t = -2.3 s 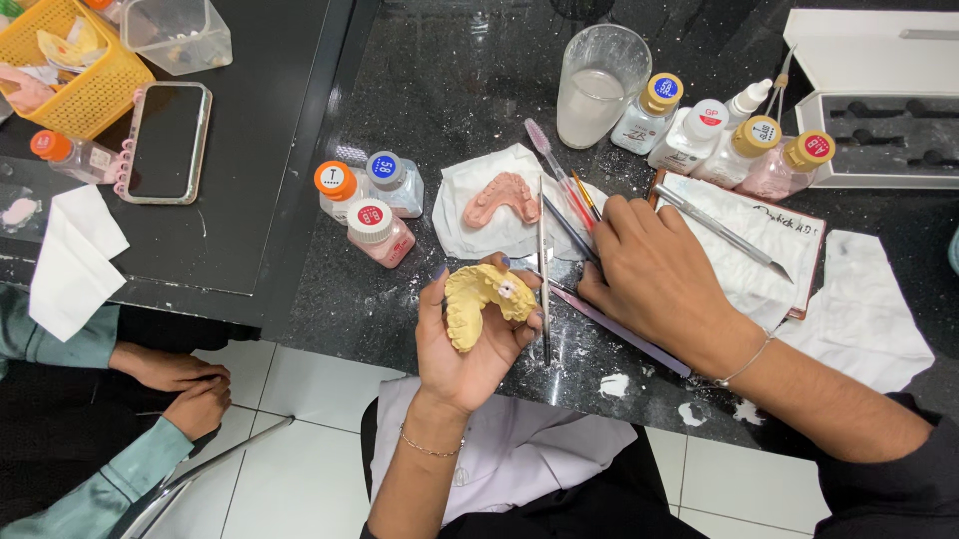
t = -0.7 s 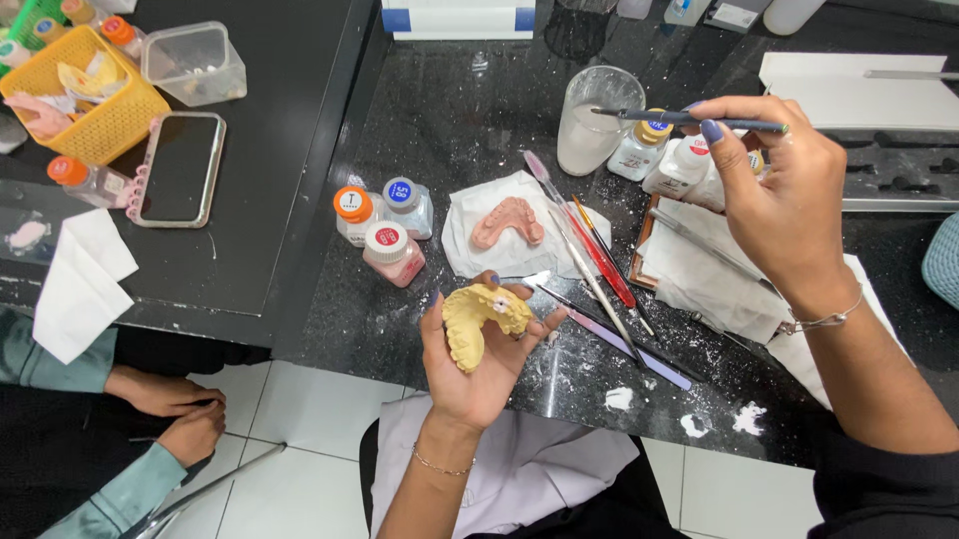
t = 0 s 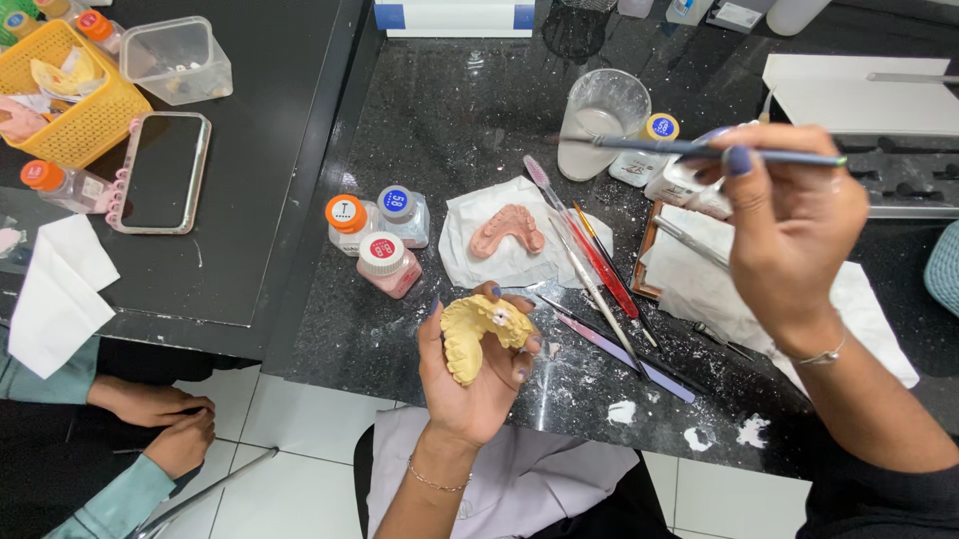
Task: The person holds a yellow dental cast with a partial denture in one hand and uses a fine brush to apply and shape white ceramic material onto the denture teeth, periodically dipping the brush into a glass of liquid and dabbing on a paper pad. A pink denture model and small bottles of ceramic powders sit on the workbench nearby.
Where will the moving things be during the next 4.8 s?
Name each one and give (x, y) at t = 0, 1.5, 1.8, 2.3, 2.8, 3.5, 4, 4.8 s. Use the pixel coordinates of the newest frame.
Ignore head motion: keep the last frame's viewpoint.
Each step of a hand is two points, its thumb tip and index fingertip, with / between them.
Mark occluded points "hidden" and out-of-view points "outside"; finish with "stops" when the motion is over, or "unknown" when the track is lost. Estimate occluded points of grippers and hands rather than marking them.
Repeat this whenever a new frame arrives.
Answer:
blue-gray brush with green end: (704, 150) (638, 311) (637, 331) (708, 260) (716, 324) (731, 336) (711, 353) (701, 370)
right hand: (728, 150)/(723, 136) (573, 294)/(582, 267) (577, 324)/(561, 295) (600, 291)/(587, 282) (594, 316)/(584, 307) (596, 320)/(586, 309) (581, 339)/(577, 324) (571, 347)/(566, 333)

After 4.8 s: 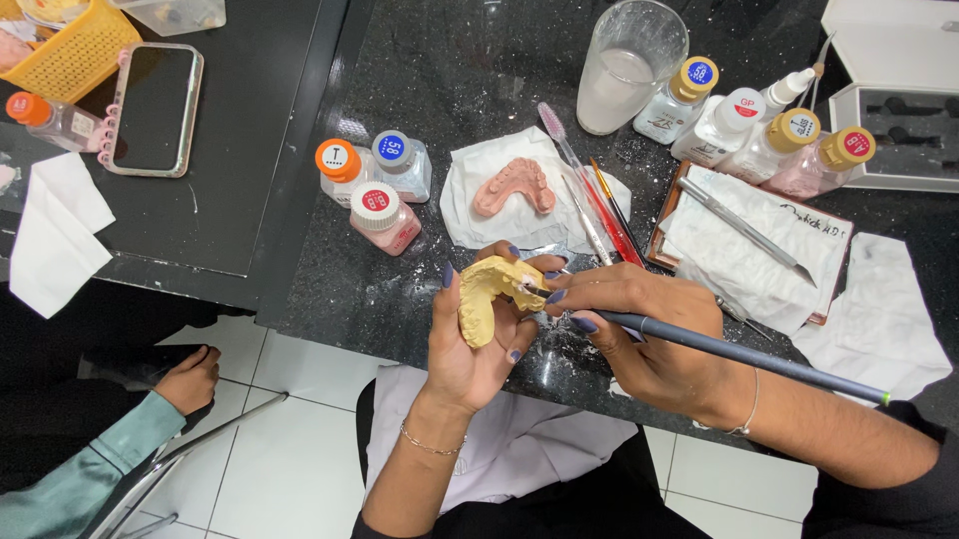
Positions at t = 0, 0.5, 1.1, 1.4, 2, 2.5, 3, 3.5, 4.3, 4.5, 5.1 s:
blue-gray brush with green end: (712, 346) (707, 350) (769, 402) (729, 345) (706, 386) (705, 390) (697, 392) (701, 392) (718, 376) (719, 375) (652, 182)
left hand: (446, 269)/(508, 256) (445, 268)/(510, 253) (447, 266)/(512, 251) (447, 278)/(507, 254) (450, 283)/(507, 256) (449, 283)/(506, 257) (448, 284)/(504, 256) (450, 284)/(506, 257) (447, 283)/(508, 256) (447, 284)/(508, 257) (421, 269)/(486, 250)
right hand: (575, 314)/(571, 300) (577, 312)/(571, 301) (645, 347)/(648, 322) (596, 309)/(593, 297) (571, 326)/(577, 308) (568, 328)/(574, 310) (567, 325)/(575, 310) (569, 328)/(576, 312) (580, 321)/(579, 309) (579, 322)/(578, 309) (616, 241)/(631, 244)

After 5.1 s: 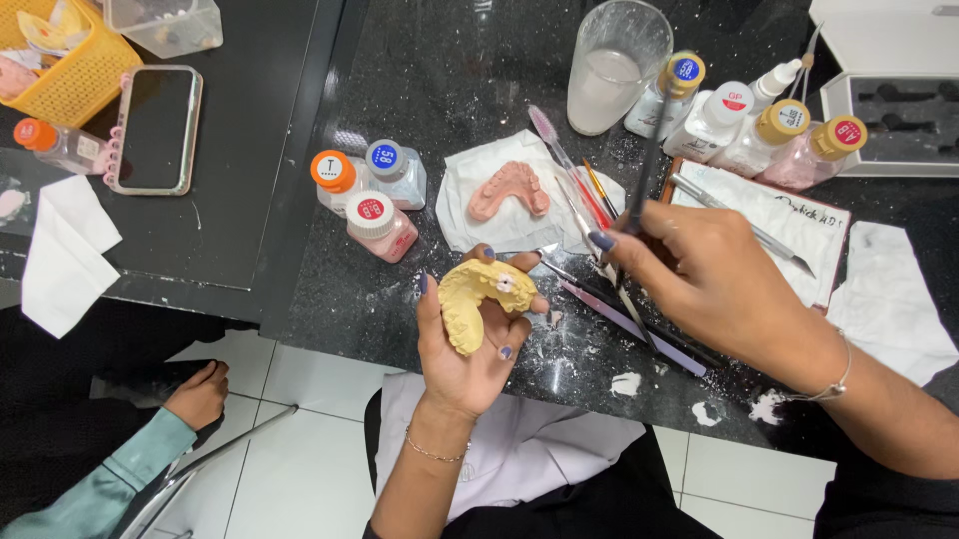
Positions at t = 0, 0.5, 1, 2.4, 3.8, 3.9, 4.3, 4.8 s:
blue-gray brush with green end: (644, 180) (588, 236) (581, 226) (572, 219) stops
black brush with orange tip: (610, 210) (610, 210) (610, 210) (693, 287) (779, 203) (775, 221) (748, 290) (733, 284)
left hand: (422, 276)/(486, 254) (426, 273)/(492, 257) (426, 273)/(491, 255) (429, 290)/(488, 255) (419, 289)/(491, 257) (420, 288)/(492, 258) (427, 283)/(501, 257) (433, 288)/(504, 265)
right hand: (614, 240)/(629, 243) (590, 262)/(596, 229) (571, 228)/(562, 179) (658, 243)/(609, 238) (626, 247)/(608, 247) (615, 255)/(600, 256) (610, 288)/(588, 276) (588, 301)/(574, 297)

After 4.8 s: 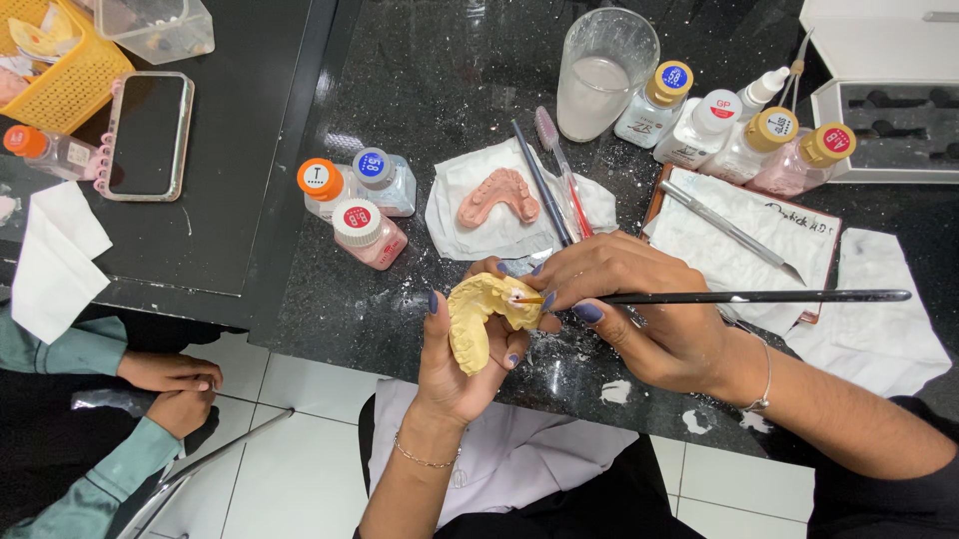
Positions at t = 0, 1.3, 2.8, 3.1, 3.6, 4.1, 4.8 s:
black brush with orange tip: (712, 296) (710, 344) (668, 418) (674, 423) (675, 420) (656, 419) (665, 410)
left hand: (425, 295)/(496, 271) (450, 318)/(488, 276) (447, 318)/(494, 280) (449, 320)/(492, 277) (454, 321)/(493, 280) (442, 318)/(490, 280) (451, 310)/(497, 273)
right hand: (579, 308)/(564, 304) (597, 299)/(584, 280) (588, 348)/(563, 331) (583, 340)/(557, 326) (580, 343)/(561, 328) (584, 348)/(559, 331) (587, 340)/(564, 326)

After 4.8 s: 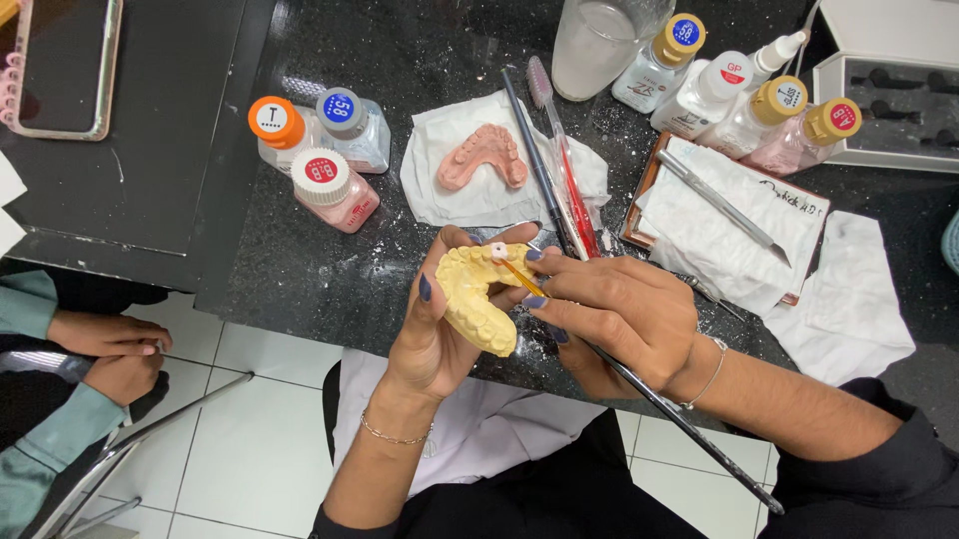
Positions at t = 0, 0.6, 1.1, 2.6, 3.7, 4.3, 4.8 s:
yellow dental cast: (472, 287) (469, 287) (469, 287) (470, 288) (455, 272) (436, 271) (443, 270)
black brush with orange tip: (641, 388) (637, 390) (638, 393) (636, 393) (580, 184) (587, 196) (587, 196)
left hand: (425, 279)/(475, 242) (426, 283)/(471, 244) (426, 288)/(469, 243) (430, 285)/(470, 242) (403, 254)/(462, 227) (382, 253)/(445, 224) (389, 249)/(453, 225)
right hand: (566, 315)/(545, 300) (561, 317)/(541, 301) (559, 315)/(539, 302) (564, 317)/(541, 301) (580, 216)/(609, 223) (566, 261)/(606, 259) (571, 264)/(607, 260)

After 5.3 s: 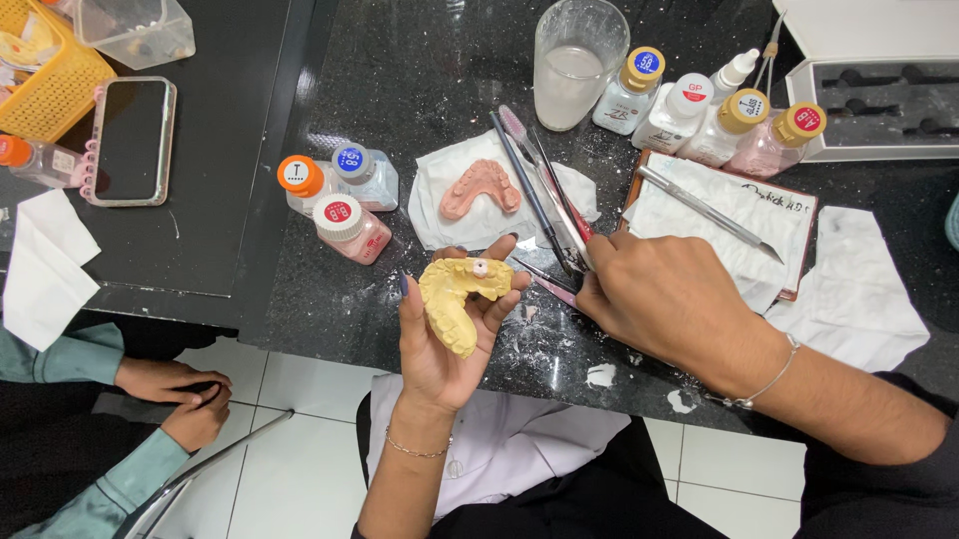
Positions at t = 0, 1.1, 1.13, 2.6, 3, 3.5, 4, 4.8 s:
white-handled fine brush: (572, 240) (702, 239) (684, 243) (794, 61) (694, 57) (654, 56) (670, 47) (574, 149)
right hand: (588, 281)/(621, 273) (597, 279)/(594, 250) (593, 284)/(589, 254) (767, 88)/(748, 48) (727, 64)/(726, 49) (680, 67)/(679, 55) (696, 61)/(687, 48) (594, 160)/(592, 141)

